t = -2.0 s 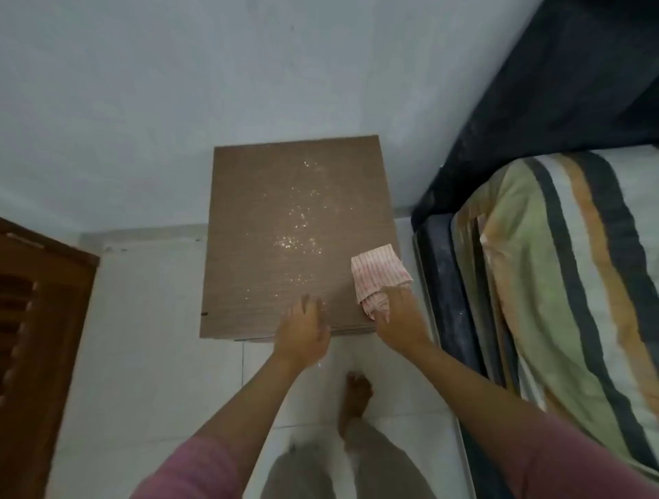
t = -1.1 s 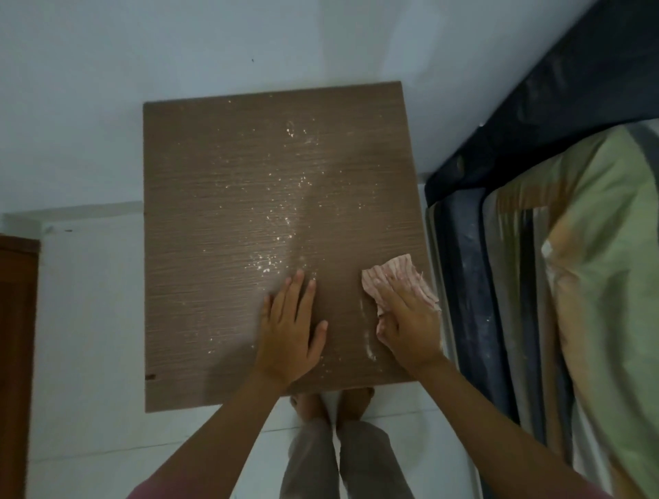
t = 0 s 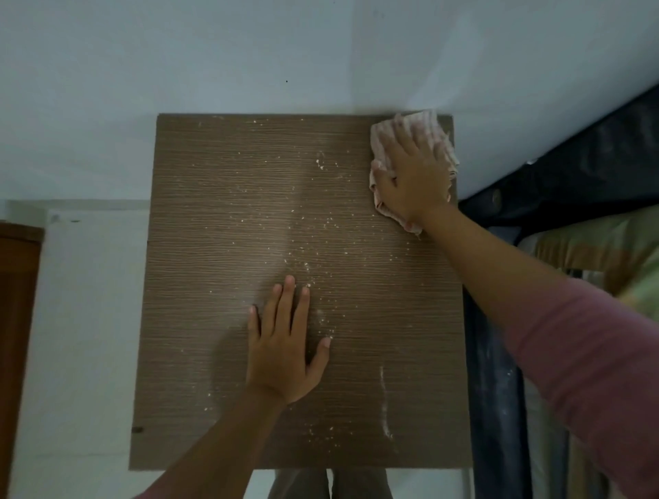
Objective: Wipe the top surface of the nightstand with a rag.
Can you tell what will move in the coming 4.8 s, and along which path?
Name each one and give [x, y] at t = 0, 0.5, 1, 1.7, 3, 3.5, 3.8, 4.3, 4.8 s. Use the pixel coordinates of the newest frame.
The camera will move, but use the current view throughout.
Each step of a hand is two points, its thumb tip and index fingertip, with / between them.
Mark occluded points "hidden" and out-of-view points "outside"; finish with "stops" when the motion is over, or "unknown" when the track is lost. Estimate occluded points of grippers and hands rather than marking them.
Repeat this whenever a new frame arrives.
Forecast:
pink and white striped rag: [412, 165] [402, 243] [407, 341] [407, 400] [410, 416] [414, 371] [419, 302] [416, 192] [399, 162]
left hand: [325, 336]/[302, 290] [327, 335]/[302, 285] [327, 337]/[302, 287] [320, 416]/[300, 363] [320, 422]/[300, 367] [303, 371]/[275, 314] [289, 308]/[260, 258] stops
right hand: [377, 162]/[381, 130] [371, 261]/[360, 225] [379, 355]/[367, 316] [384, 413]/[371, 376] [388, 412]/[398, 372] [391, 355]/[417, 319] [397, 283]/[426, 251] [397, 173]/[422, 148] [370, 157]/[388, 124]

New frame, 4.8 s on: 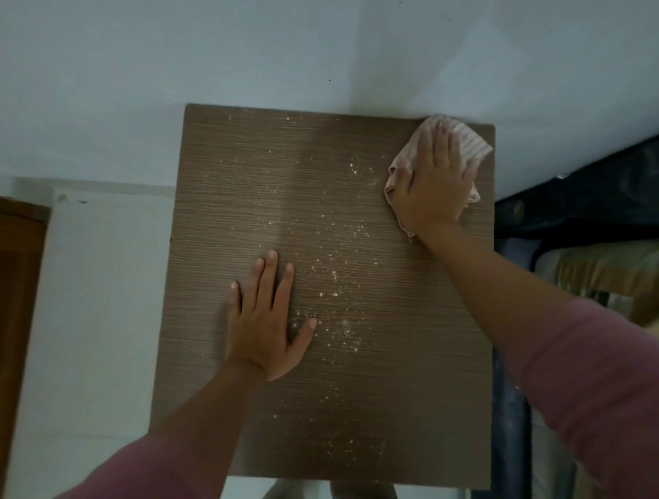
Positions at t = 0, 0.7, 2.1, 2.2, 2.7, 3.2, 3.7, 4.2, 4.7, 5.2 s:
pink and white striped rag: [436, 171] [382, 155] [368, 319] [367, 335] [365, 395] [361, 433] [359, 452] outside [366, 436] [373, 376]
left hand: [312, 316]/[286, 264] [312, 316]/[285, 265] [294, 394]/[269, 336] [286, 424]/[262, 365] [285, 427]/[260, 368] [284, 427]/[261, 370] [285, 424]/[261, 371] [284, 427]/[259, 371] [284, 427]/[259, 371] [255, 356]/[229, 298]
right hand: [406, 164]/[427, 130] [354, 173]/[345, 134] [347, 347]/[327, 309] [345, 361]/[324, 324] [342, 424]/[324, 379] [340, 460]/[320, 418] [335, 474]/[316, 443] outside [329, 419]/[356, 387] [330, 362]/[364, 325]

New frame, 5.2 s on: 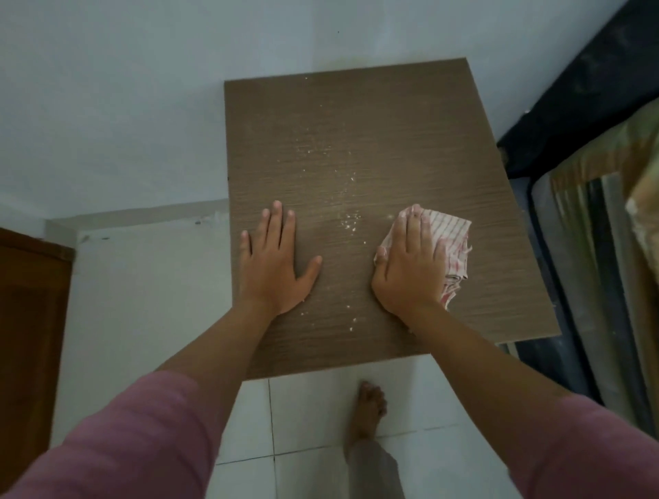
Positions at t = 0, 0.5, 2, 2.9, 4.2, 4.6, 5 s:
pink and white striped rag: [426, 253] [408, 217] [352, 103] [323, 102] [345, 217] [355, 259] [362, 291]
left hand: [319, 256]/[288, 209] [318, 257]/[288, 212] [317, 259]/[289, 219] [317, 258]/[287, 216] [308, 289]/[274, 249] [307, 313]/[272, 265] [306, 310]/[271, 263]
right hand: [385, 249]/[407, 216] [378, 225]/[390, 191] [324, 101]/[338, 72] [296, 112]/[295, 89] [329, 243]/[312, 218] [334, 285]/[321, 257] [340, 319]/[327, 289]

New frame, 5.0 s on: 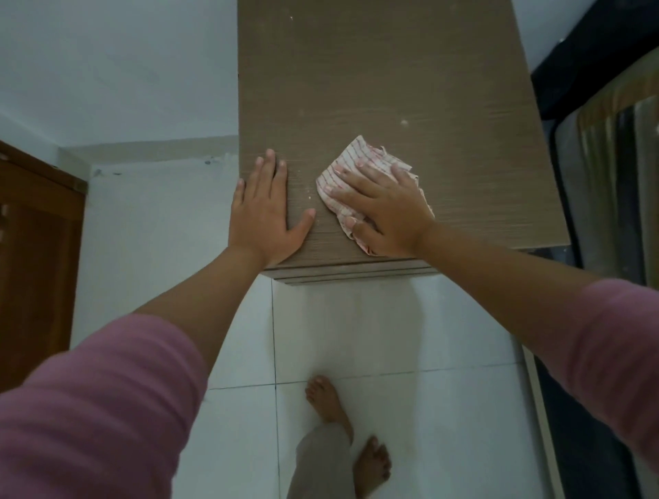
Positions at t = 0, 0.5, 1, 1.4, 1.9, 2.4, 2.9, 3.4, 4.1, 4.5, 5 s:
pink and white striped rag: [371, 192] [375, 230] [361, 279] [362, 216] [356, 167] [353, 85] [328, 26] [292, 11] [263, 13] [274, 51] [288, 105]
left hand: [313, 208]/[280, 161] [311, 208]/[279, 161] [312, 208]/[280, 161] [300, 203]/[278, 163] [283, 156]/[266, 118] [285, 138]/[266, 101] [286, 138]/[268, 105] [286, 137]/[268, 105] [286, 137]/[266, 104] [287, 133]/[257, 96] [278, 213]/[255, 175]
right hand: [346, 218]/[335, 193] [351, 254]/[341, 231] [363, 276]/[346, 253] [329, 209]/[339, 179] [324, 156]/[342, 126] [321, 79]/[337, 55] [296, 23]/outside [262, 13]/outside [242, 25]/[229, 19] [250, 66]/[236, 54] [264, 123]/[254, 106]

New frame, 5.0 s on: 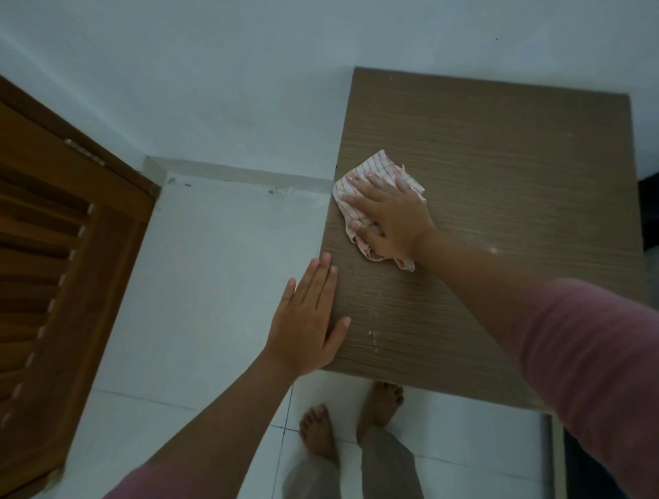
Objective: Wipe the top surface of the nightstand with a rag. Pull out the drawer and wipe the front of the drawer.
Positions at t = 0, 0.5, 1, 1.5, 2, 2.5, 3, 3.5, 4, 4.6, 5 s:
pink and white striped rag: [379, 207] [383, 258] [387, 308] [387, 333] [383, 343] [373, 374] [379, 403] [413, 354] [386, 282] [349, 311] [348, 362]
left hand: [346, 315]/[332, 268] [344, 329]/[325, 276] [334, 320]/[325, 275] [333, 319]/[326, 274] [332, 312]/[325, 272] [330, 307]/[325, 270] [329, 305]/[326, 269] [331, 299]/[326, 262] [318, 347]/[320, 309] [311, 358]/[303, 333] [309, 364]/[306, 354]
right hand: [353, 222]/[344, 196] [355, 271]/[348, 239] [357, 324]/[349, 287] [359, 348]/[349, 310] [354, 355]/[347, 313] [352, 384]/[339, 338] [357, 395]/[349, 377] [389, 343]/[397, 311] [349, 279]/[356, 243] [318, 312]/[315, 282] [315, 358]/[307, 328]

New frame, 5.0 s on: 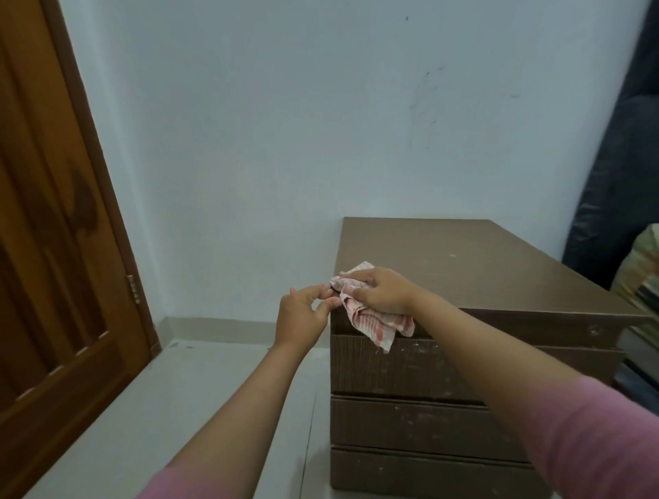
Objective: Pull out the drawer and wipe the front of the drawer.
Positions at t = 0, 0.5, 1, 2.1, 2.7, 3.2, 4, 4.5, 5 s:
pink and white striped rag: [371, 306] [396, 327] [461, 325] [420, 325] [418, 326] [417, 326] [403, 366] [392, 375] [455, 381]
left hand: [338, 295]/[335, 293] [338, 294]/[332, 298] [336, 294]/[331, 297] [337, 294]/[331, 296] [336, 298]/[331, 291] [342, 341]/[339, 327] [335, 349]/[338, 340] [334, 353]/[337, 345] [333, 353]/[337, 349]
right hand: [344, 286]/[334, 277] [373, 305]/[364, 295] [438, 291]/[438, 286] [395, 301]/[387, 282] [389, 309]/[383, 289] [388, 308]/[383, 287] [397, 339]/[401, 314] [371, 345]/[376, 334] [436, 351]/[440, 340]

